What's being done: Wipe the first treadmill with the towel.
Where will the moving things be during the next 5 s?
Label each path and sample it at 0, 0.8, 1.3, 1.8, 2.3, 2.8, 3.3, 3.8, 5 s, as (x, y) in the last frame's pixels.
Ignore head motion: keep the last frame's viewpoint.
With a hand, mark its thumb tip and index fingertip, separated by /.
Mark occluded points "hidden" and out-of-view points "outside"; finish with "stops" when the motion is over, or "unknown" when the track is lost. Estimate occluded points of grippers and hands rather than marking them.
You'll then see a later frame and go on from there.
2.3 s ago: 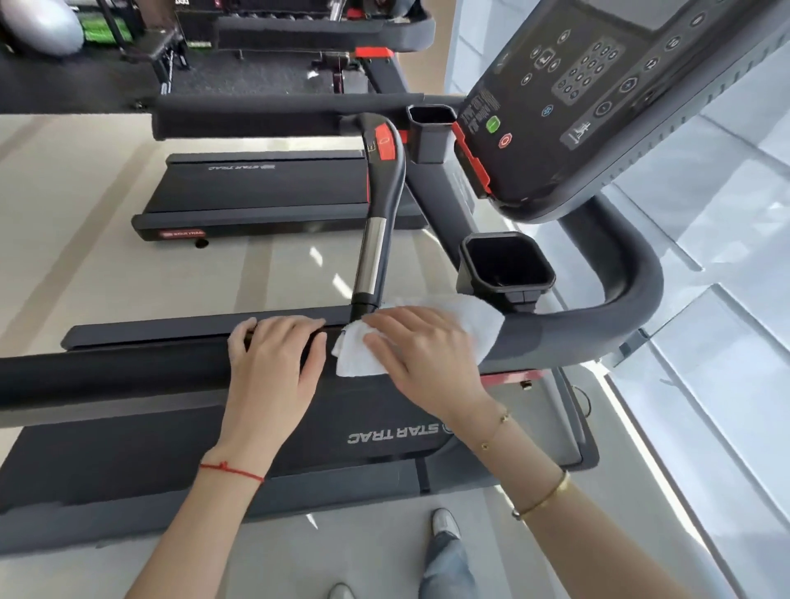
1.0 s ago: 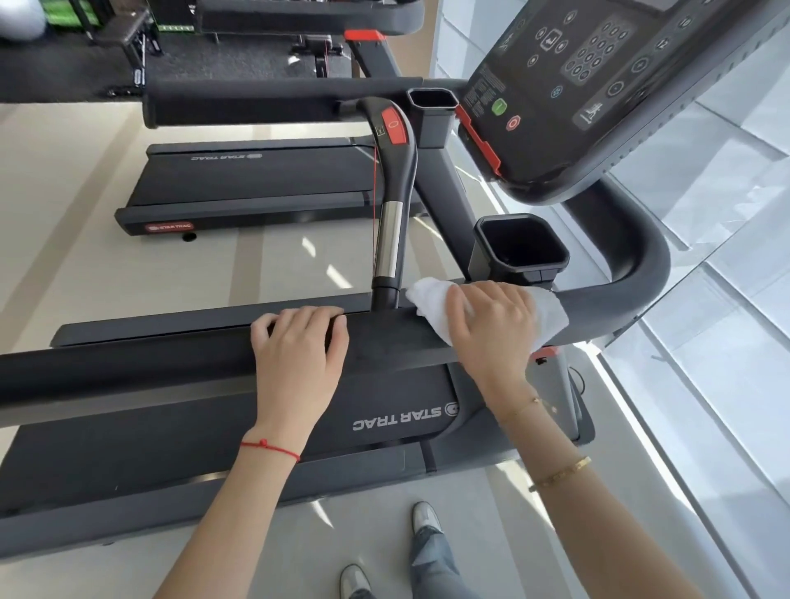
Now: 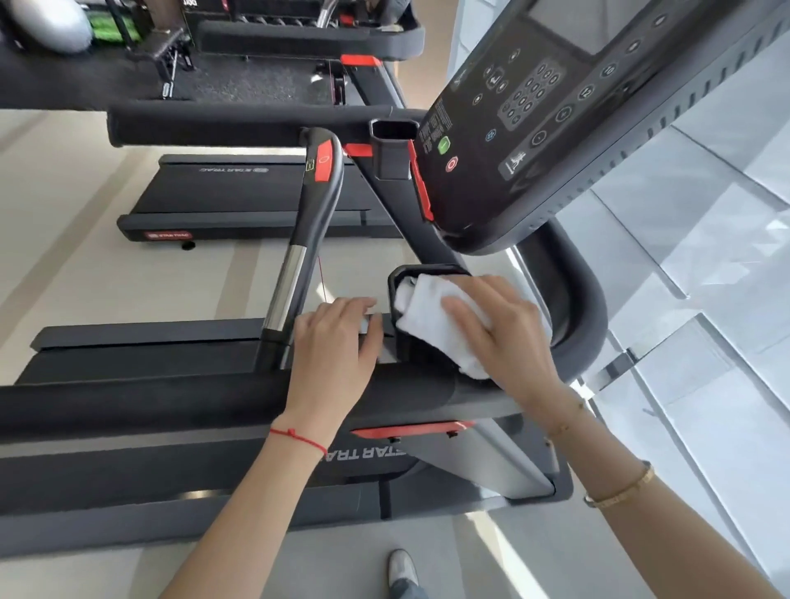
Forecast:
white towel: (457, 321) (427, 292) (453, 294) (451, 296) (427, 286) (456, 293) (430, 285) (452, 297) (249, 393)
left hand: (373, 317)/(371, 306) (397, 306)/(382, 291) (402, 305)/(388, 290) (401, 303)/(394, 287) (401, 305)/(387, 294) (401, 303)/(392, 289) (399, 303)/(388, 294) (393, 322)/(389, 301) (119, 399)/(142, 374)
right hand: (454, 295)/(445, 278) (410, 272)/(395, 257) (450, 304)/(464, 269) (454, 303)/(462, 281) (405, 282)/(391, 254) (460, 304)/(466, 283) (424, 286)/(405, 259) (459, 288)/(433, 264) (200, 398)/(213, 364)

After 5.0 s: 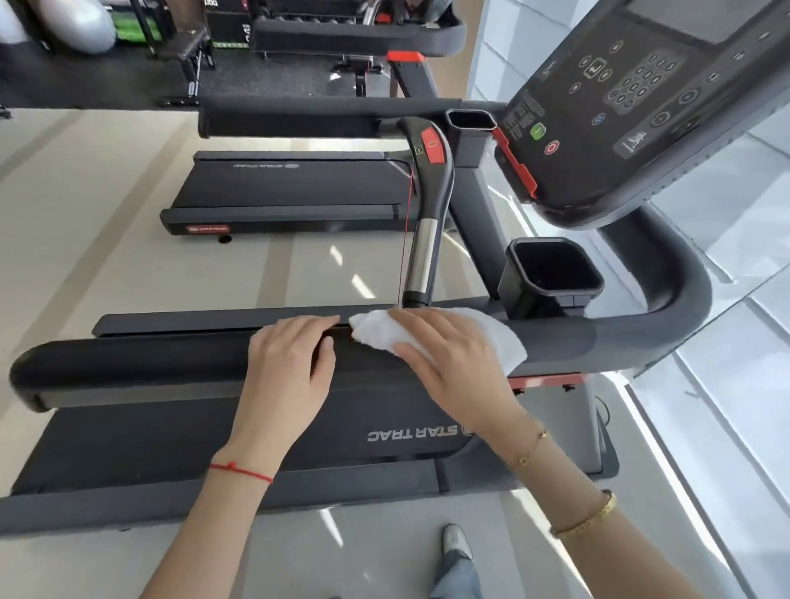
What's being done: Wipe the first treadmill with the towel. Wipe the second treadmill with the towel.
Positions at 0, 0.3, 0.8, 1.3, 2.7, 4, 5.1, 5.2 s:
white towel: (437, 336) (417, 341) (420, 338) (272, 335) outside outside (6, 71) (31, 64)
left hand: (323, 343)/(333, 324) (294, 344)/(300, 329) (287, 342)/(290, 326) (151, 347)/(155, 333) outside outside outside (14, 39)/(25, 40)
right hand: (402, 339)/(398, 314) (393, 324)/(392, 316) (401, 321)/(399, 324) (225, 337)/(235, 320) outside outside (2, 64)/(18, 70) (27, 58)/(41, 63)

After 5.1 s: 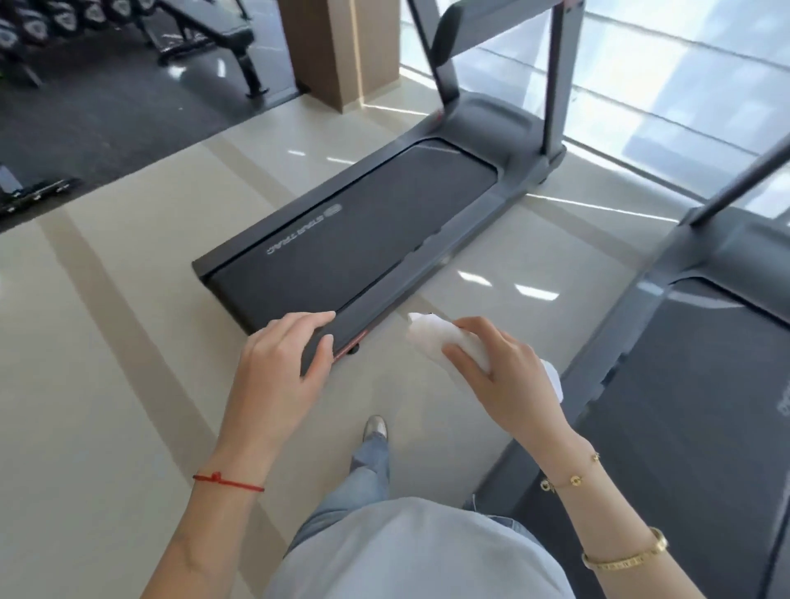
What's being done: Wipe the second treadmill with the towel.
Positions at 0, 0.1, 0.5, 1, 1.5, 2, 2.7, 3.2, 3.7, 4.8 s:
white towel: (473, 352) (469, 302) (517, 211) (666, 141) outside outside outside outside outside outside
left hand: (322, 341)/(330, 321) (335, 276)/(344, 260) (429, 161)/(440, 155) (608, 92)/(618, 89) outside outside outside outside outside outside
right hand: (450, 345)/(457, 332) (449, 294)/(456, 286) (501, 196)/(512, 198) (657, 126)/(665, 130) outside outside outside outside outside outside

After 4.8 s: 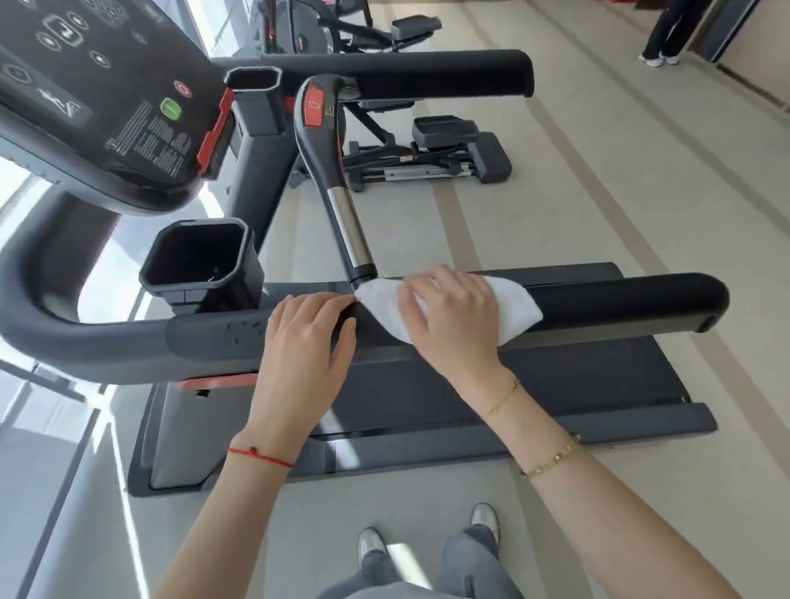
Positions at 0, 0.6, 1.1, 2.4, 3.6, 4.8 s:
white towel: (447, 309) (437, 310) (440, 314) (675, 292) (700, 289) (661, 291)
left hand: (346, 324)/(347, 303) (344, 321)/(346, 302) (342, 319)/(346, 303) (592, 288)/(585, 282) (614, 290)/(602, 284) (568, 292)/(562, 279)
right hand: (414, 280)/(414, 291) (398, 293)/(397, 288) (407, 295)/(405, 283) (684, 265)/(663, 265) (698, 264)/(678, 273) (629, 273)/(614, 270)

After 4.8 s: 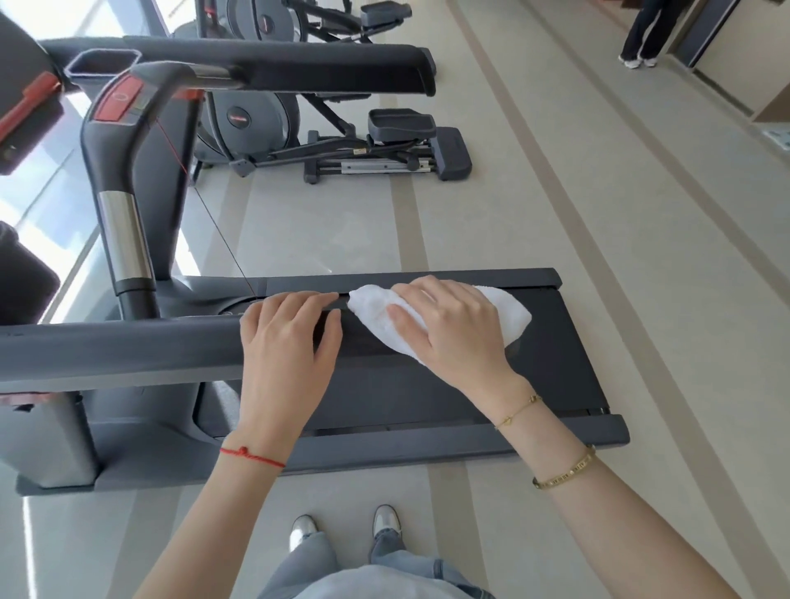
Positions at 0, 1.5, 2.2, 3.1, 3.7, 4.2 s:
white towel: (438, 319) (8, 339) (37, 335) outside (10, 340) (7, 340)
left hand: (328, 317)/(331, 301) outside outside outside outside outside
right hand: (397, 298)/(400, 292) outside outside/(11, 310) outside outside/(11, 313) outside/(5, 316)

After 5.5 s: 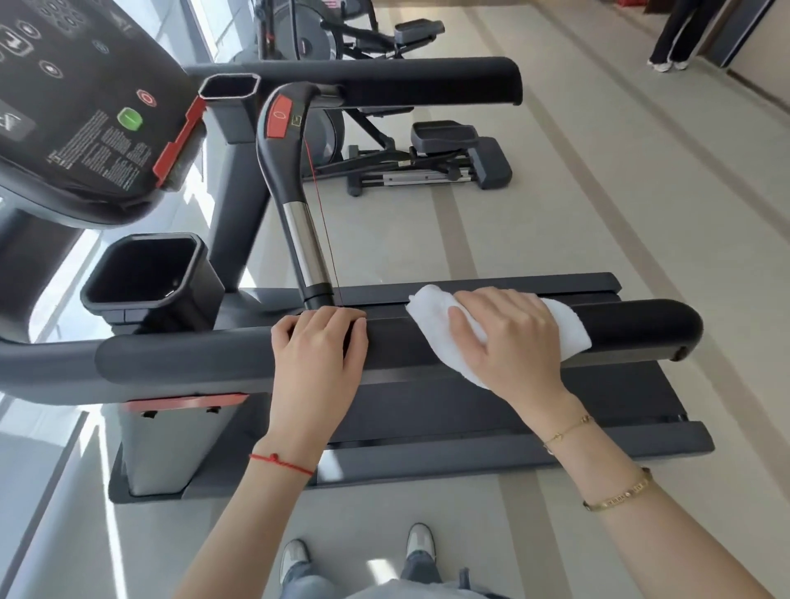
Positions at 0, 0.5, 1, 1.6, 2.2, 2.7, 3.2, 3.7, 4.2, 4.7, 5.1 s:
white towel: (496, 330) (555, 329) (628, 326) (640, 313) (634, 318) (627, 323) (544, 324) (398, 333) (253, 341) (237, 346) (225, 349)
left hand: (352, 324)/(360, 323) (439, 320)/(443, 320) (539, 313)/(533, 311) (559, 317)/(553, 307) (557, 321)/(551, 308) (515, 321)/(512, 313) (413, 320)/(413, 319) (276, 330)/(283, 327) (136, 342)/(156, 335) (93, 343)/(117, 334) (73, 345)/(98, 335)
right hand: (462, 303)/(465, 312) (522, 307)/(519, 301) (597, 290)/(590, 298) (646, 285)/(639, 297) (636, 287)/(627, 302) (604, 291)/(597, 305) (495, 307)/(493, 304) (343, 313)/(359, 319) (186, 325)/(213, 318) (180, 336)/(212, 313) (174, 333)/(210, 314)

